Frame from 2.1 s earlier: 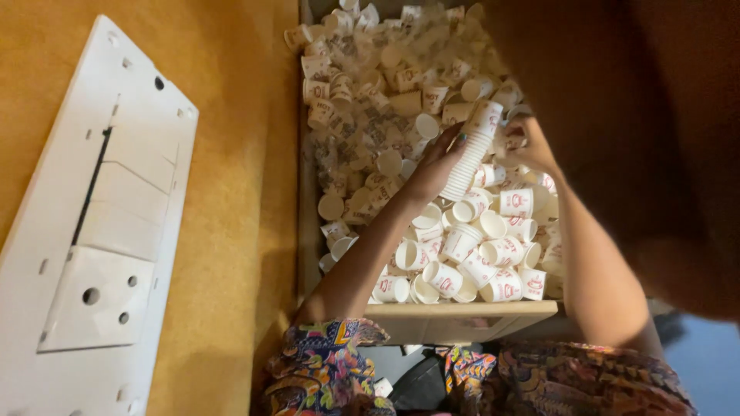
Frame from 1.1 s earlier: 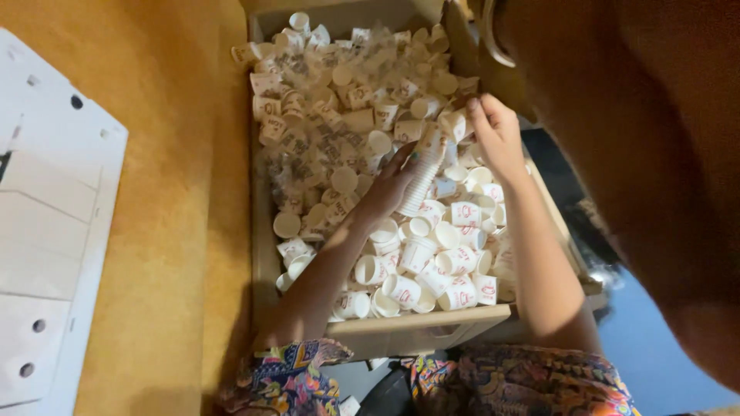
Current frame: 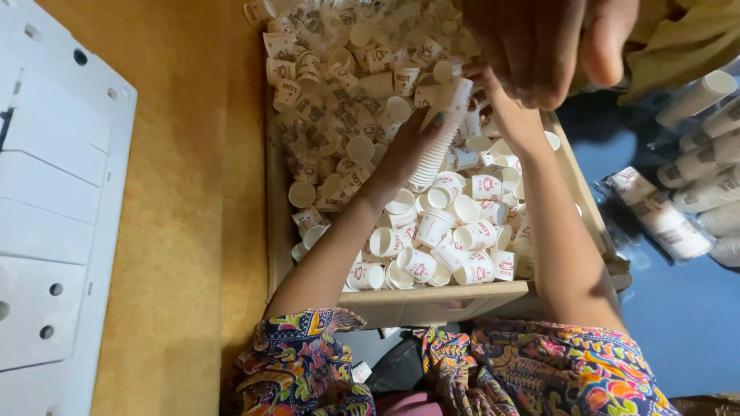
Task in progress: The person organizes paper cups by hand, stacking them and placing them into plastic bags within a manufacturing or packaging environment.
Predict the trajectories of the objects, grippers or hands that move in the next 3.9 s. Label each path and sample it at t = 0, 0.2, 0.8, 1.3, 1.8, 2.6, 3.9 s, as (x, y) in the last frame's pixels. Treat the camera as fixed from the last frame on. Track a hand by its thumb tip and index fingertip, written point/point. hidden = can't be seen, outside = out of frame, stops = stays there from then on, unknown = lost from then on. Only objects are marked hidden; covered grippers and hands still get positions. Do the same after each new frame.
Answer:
tall stack of white paper cups: (442, 133) (433, 124) (451, 129) (450, 122) (448, 133) (449, 97) (699, 281)
left hand: (442, 120)/(446, 111) (427, 109)/(425, 98) (447, 118)/(447, 107) (446, 112)/(441, 94) (446, 121)/(447, 102) (437, 113)/(433, 78) (344, 107)/(340, 97)
right hand: (480, 82)/(470, 89) (453, 133)/(474, 126) (489, 75)/(494, 63) (483, 100)/(495, 86) (483, 103)/(493, 85) (431, 148)/(451, 81) (635, 291)/(699, 273)

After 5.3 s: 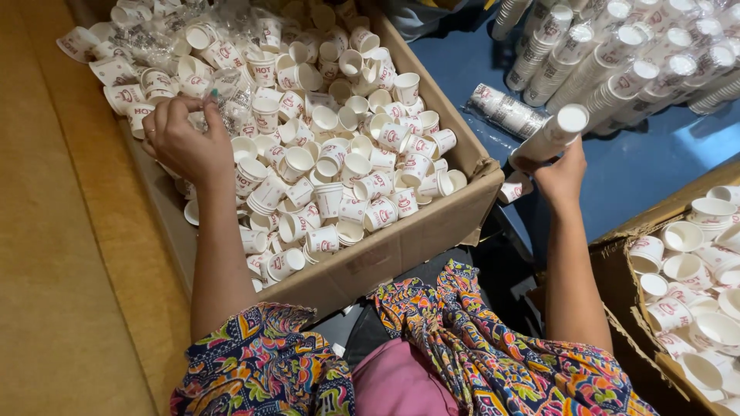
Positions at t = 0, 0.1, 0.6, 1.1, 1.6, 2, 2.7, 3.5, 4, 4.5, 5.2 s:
tall stack of white paper cups: (548, 139) (554, 138) (547, 134) (546, 135) (546, 135) (546, 135) (443, 100) (431, 80) (505, 111) (488, 122) (488, 122)
white paper cup with red print: (516, 187) (516, 187) (516, 187) (518, 176) hidden hidden (487, 125) (487, 125) (487, 125) (514, 139) (571, 64)
clear printed plastic sleeve: (234, 104) (234, 103) (230, 102) (229, 96) (230, 98) (233, 95) (231, 93) (237, 107) (249, 98) (266, 95) (273, 92)
left hand: (208, 103)/(199, 107) (208, 104)/(198, 107) (204, 93)/(198, 113) (208, 93)/(198, 103) (212, 96)/(203, 104) (214, 94)/(204, 104) (213, 94)/(199, 104) (219, 98)/(208, 109) (235, 88)/(223, 98) (251, 92)/(238, 101) (260, 95)/(247, 107)
right hand: (515, 159)/(556, 128) (518, 156)/(554, 133) (515, 161)/(557, 132) (514, 198)/(512, 166) (582, 108)/(611, 97) (535, 130)/(564, 112) (466, 143)/(424, 70) (438, 100)/(427, 84) (505, 115)/(522, 109) (519, 142)/(529, 124) (579, 62)/(593, 45)

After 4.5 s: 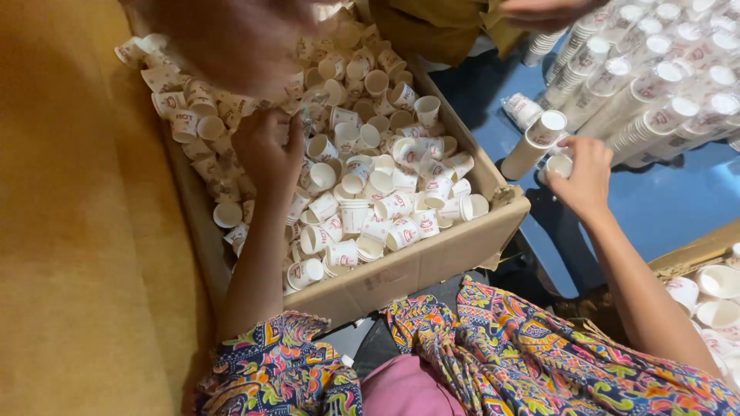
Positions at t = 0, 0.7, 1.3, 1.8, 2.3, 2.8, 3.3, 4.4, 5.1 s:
white paper cup with red print: (557, 169) (630, 106) (536, 123) hidden hidden hidden hidden hidden hidden
clear printed plastic sleeve: (312, 116) (319, 113) (333, 128) (414, 63) (550, 78) (552, 144) (596, 88) (533, 97) (404, 26)
left hand: (299, 113)/(287, 121) (307, 116)/(294, 126) (312, 126)/(303, 130) (406, 75)/(410, 81) (498, 116)/(521, 111) (521, 116)/(526, 117) (555, 95)/(551, 99) (487, 74)/(479, 75) (354, 62)/(349, 57)
right hand: (555, 169)/(566, 151) (623, 94)/(639, 78) (520, 112)/(545, 115) (536, 109)/(552, 94) (552, 118)/(543, 116) (568, 124)/(574, 100) (578, 99)/(609, 77) (576, 80)/(584, 64) (538, 45)/(550, 35)

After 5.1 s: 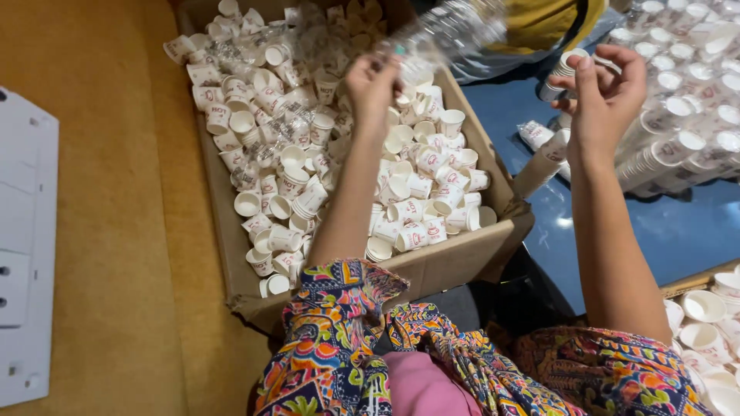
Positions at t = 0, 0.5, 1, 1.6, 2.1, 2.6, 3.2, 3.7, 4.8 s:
tall stack of white paper cups: (541, 165) (541, 165) (541, 165) (541, 165) (541, 165) (541, 165) (541, 165) (541, 165) (588, 152)
clear printed plastic sleeve: (449, 32) (267, 22) hidden hidden hidden hidden hidden hidden hidden
clear printed plastic sleeve: hidden hidden (364, 24) (465, 106) (526, 110) (613, 143) (608, 139) (625, 119) (599, 133)
left hand: (396, 62)/(391, 57) (323, 80)/(321, 66) (335, 18)/(329, 2) (402, 92)/(410, 71) (469, 116)/(479, 84) (578, 113)/(593, 108) (579, 98)/(574, 117) (553, 120)/(547, 132) (557, 161)/(556, 158)
right hand: (579, 62)/(592, 55) (432, 131)/(435, 119) (436, 129)/(439, 118) (478, 106)/(529, 102) (576, 93)/(569, 98) (610, 118)/(601, 113) (628, 121)/(624, 119) (597, 144)/(594, 144) (600, 168)/(594, 171)

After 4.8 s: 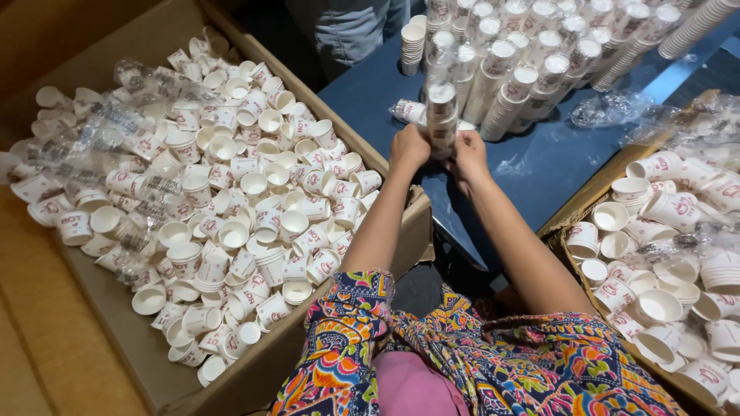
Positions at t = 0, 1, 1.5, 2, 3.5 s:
tall stack of white paper cups: (442, 121) (453, 207) (451, 165) (438, 156) (468, 139)
clear printed plastic sleeve: (442, 102) (453, 200) (450, 170) (436, 165) (465, 141)
left hand: (423, 139)/(421, 136) (444, 125)/(443, 125) (473, 160)/(467, 112) (462, 151)/(449, 108) (436, 135)/(420, 124)
right hand: (458, 130)/(454, 135) (478, 119)/(464, 125) (520, 87)/(533, 91) (453, 145)/(455, 136) (479, 143)/(493, 103)

